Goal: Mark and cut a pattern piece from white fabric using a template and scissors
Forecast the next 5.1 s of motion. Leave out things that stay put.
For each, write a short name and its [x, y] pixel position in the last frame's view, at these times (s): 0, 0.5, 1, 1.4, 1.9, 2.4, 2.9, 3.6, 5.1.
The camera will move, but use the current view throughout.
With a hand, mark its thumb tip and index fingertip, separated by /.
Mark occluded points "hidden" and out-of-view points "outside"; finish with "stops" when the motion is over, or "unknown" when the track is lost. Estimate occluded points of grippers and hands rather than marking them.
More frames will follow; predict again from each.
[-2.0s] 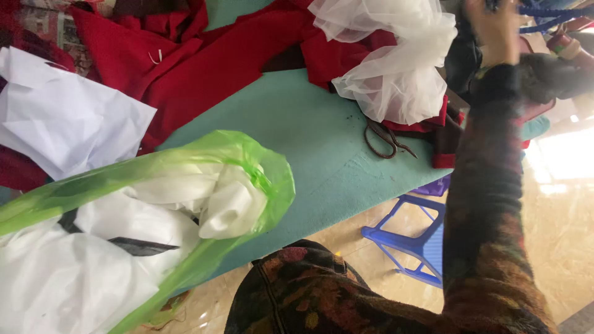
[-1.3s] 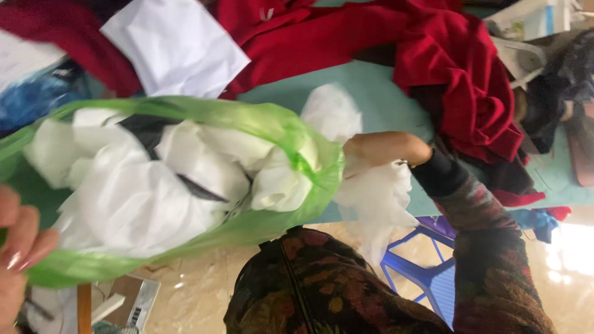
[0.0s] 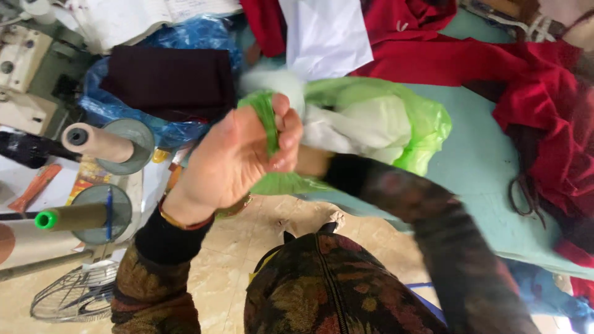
green plastic bag of white scraps: [343, 135] [274, 183] [182, 277] [219, 273] [223, 259] stops
sheer white fabric scrap: [277, 91] [256, 191] [187, 285] hidden hidden hidden hidden hidden hidden
folded white fabric: [327, 37] [327, 37] [327, 37] [327, 37] [329, 45] [359, 45] [426, 132] [421, 141] [485, 55]
left hand: [243, 124]/[280, 122] [169, 182]/[158, 218] [148, 328]/[136, 322] [157, 283]/[172, 285] [175, 256]/[175, 262] [265, 182]/[260, 175] [337, 144]/[325, 133] [323, 150]/[312, 157] [441, 41]/[473, 21]
right hand: [287, 209]/[255, 175] [255, 264]/[227, 215] [285, 161]/[270, 158] [328, 106]/[328, 92] [330, 81]/[332, 53] [428, 24]/[425, 27] [504, 183]/[496, 179] [499, 174]/[522, 170] unknown

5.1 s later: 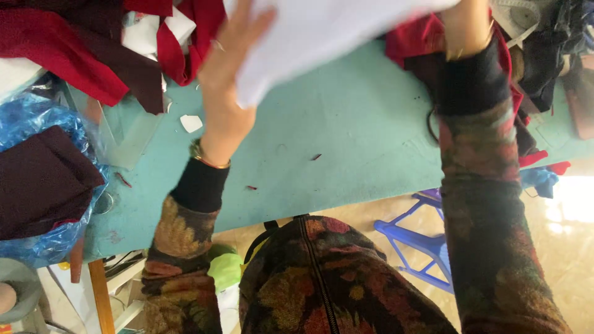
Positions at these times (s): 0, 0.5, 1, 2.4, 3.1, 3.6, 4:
folded white fabric: [320, 32] [322, 91] [328, 106] stops
teal felt table cover: [320, 144] [320, 144] [320, 144] [320, 144] [277, 258] [275, 194] [258, 188]
wooden drawer: hidden hidden hidden hidden hidden [267, 227] [239, 213]
left hand: [246, 56]/[262, 25] [283, 157]/[302, 139] [295, 166]/[304, 150] [263, 268]/[264, 258] [199, 256]/[207, 257] [223, 206]/[209, 180] [216, 193]/[208, 171]

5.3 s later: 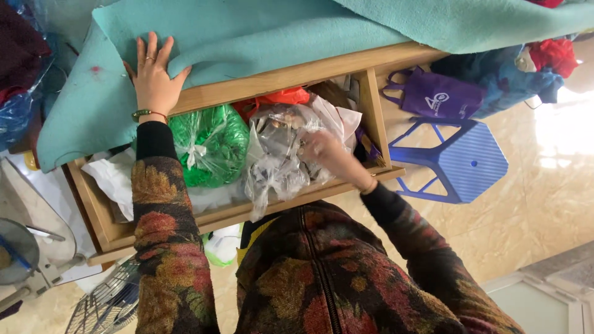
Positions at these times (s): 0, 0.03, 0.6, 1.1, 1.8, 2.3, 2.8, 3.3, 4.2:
teal felt table cover: [269, 42] [271, 42] [269, 42] [263, 30] stops
curved cream template strip: hidden hidden hidden hidden [346, 101] [287, 87] [275, 90] [200, 59] [55, 77]
cream template strip: hidden hidden hidden hidden hidden [332, 114] [359, 83] [356, 121] [341, 115]
left hand: [189, 67]/[174, 40] [189, 66]/[173, 39] [202, 69]/[171, 35] [236, 93]/[221, 64] [276, 102]/[273, 90] [314, 109]/[310, 111] [284, 91]/[289, 64] [197, 53]/[210, 45] [48, 70]/[50, 76]
right hand: [312, 144]/[307, 134] [319, 137]/[321, 120] [287, 157]/[292, 150] [338, 77]/[339, 76] [358, 111]/[358, 114] [339, 133]/[337, 136] [359, 131]/[357, 130] [366, 148]/[377, 152] [330, 189]/[318, 176]

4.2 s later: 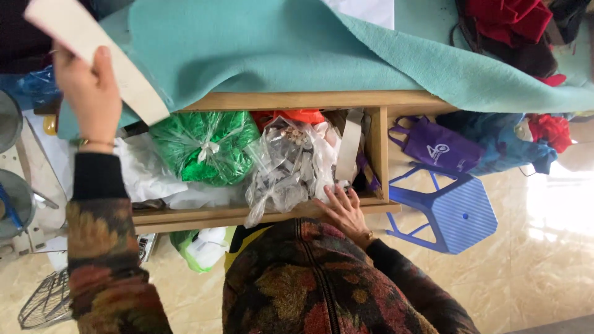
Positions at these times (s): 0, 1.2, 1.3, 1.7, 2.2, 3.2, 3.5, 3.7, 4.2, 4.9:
folded white fabric: [367, 11] [367, 11] [367, 11] [367, 11] [367, 11] [367, 11] [367, 11] [367, 11] [367, 11] outside
teal felt table cover: [297, 56] [274, 98] [274, 101] [273, 94] [278, 95] [316, 94] stops
wooden drawer: [246, 176] [226, 197] [226, 197] [239, 198] [238, 196] hidden hidden hidden hidden hidden
curved cream template strip: [104, 58] [36, 153] [18, 153] [35, 137] [22, 157] [94, 208] [142, 171] [213, 135] [214, 54] [215, 43]
left hand: [101, 50]/[99, 55] outside/[10, 109] outside/[15, 113] [22, 115]/[29, 93] [2, 135]/[31, 141] [106, 208]/[100, 221] [147, 167]/[153, 164] [226, 127]/[224, 133] [212, 40]/[201, 37] [298, 57]/[287, 49]
right hand: [325, 214]/[317, 198] [369, 168]/[376, 153] [367, 172]/[374, 155] [338, 206]/[340, 182] [333, 190]/[348, 155] [362, 180]/[366, 166] [388, 184]/[386, 187] [386, 158]/[407, 154] [391, 56]/[400, 46] outside

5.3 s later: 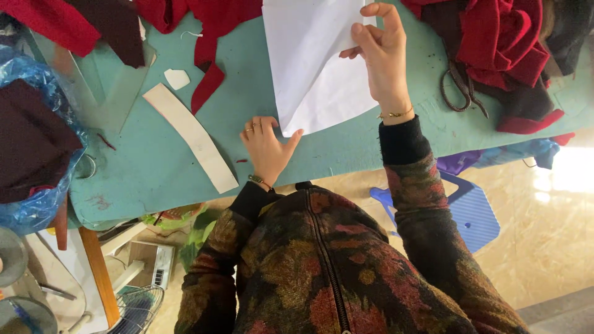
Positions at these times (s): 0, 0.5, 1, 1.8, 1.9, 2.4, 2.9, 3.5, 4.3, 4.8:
folded white fabric: [317, 60] [319, 57] [316, 63] [305, 72] [307, 70] [313, 72] [325, 38] [329, 19] [306, 76] [306, 76]
left hand: [301, 129]/[275, 128] [271, 129]/[273, 144] [275, 135]/[274, 140] [281, 140]/[264, 144] [280, 144]/[265, 142] [268, 122]/[265, 123] [272, 137]/[267, 134] [272, 129]/[261, 123] [220, 140]/[207, 133] [216, 154]/[174, 136]
right hand: [356, 24]/[364, 18] [373, 58]/[380, 48] [367, 96]/[374, 84] [288, 56]/[268, 56] [293, 57]/[273, 53] [369, 82]/[372, 70] [362, 101]/[376, 82] [348, 92]/[365, 81] [355, 117]/[363, 103] [247, 153]/[242, 136]

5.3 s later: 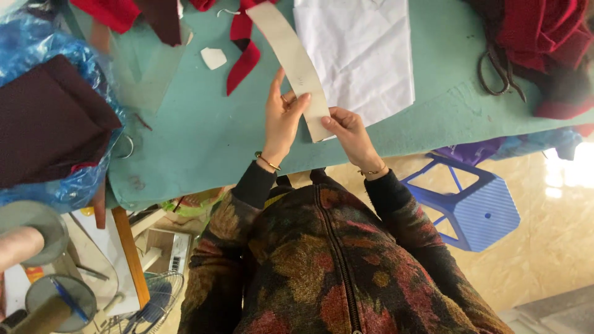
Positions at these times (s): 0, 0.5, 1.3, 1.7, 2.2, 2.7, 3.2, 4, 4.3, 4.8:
curved cream template strip: [297, 69] [335, 49] [353, 78] [364, 79] [391, 101] [363, 99] [370, 103] stops
left hand: [305, 96]/[284, 71] [330, 90]/[330, 80] [349, 93]/[336, 70] [335, 83]/[340, 75] [338, 89]/[337, 64] [324, 116]/[319, 112] [326, 120]/[322, 111] [348, 168]/[350, 133] [348, 164]/[348, 130] [349, 163]/[347, 130]
right hand: [318, 117]/[313, 116] [356, 100]/[351, 93] [357, 97]/[355, 87] [377, 78]/[375, 85] [388, 75]/[395, 54] [391, 101]/[381, 106] [405, 89]/[408, 101] [401, 96]/[411, 108] [424, 89]/[435, 80] [363, 107]/[366, 90]

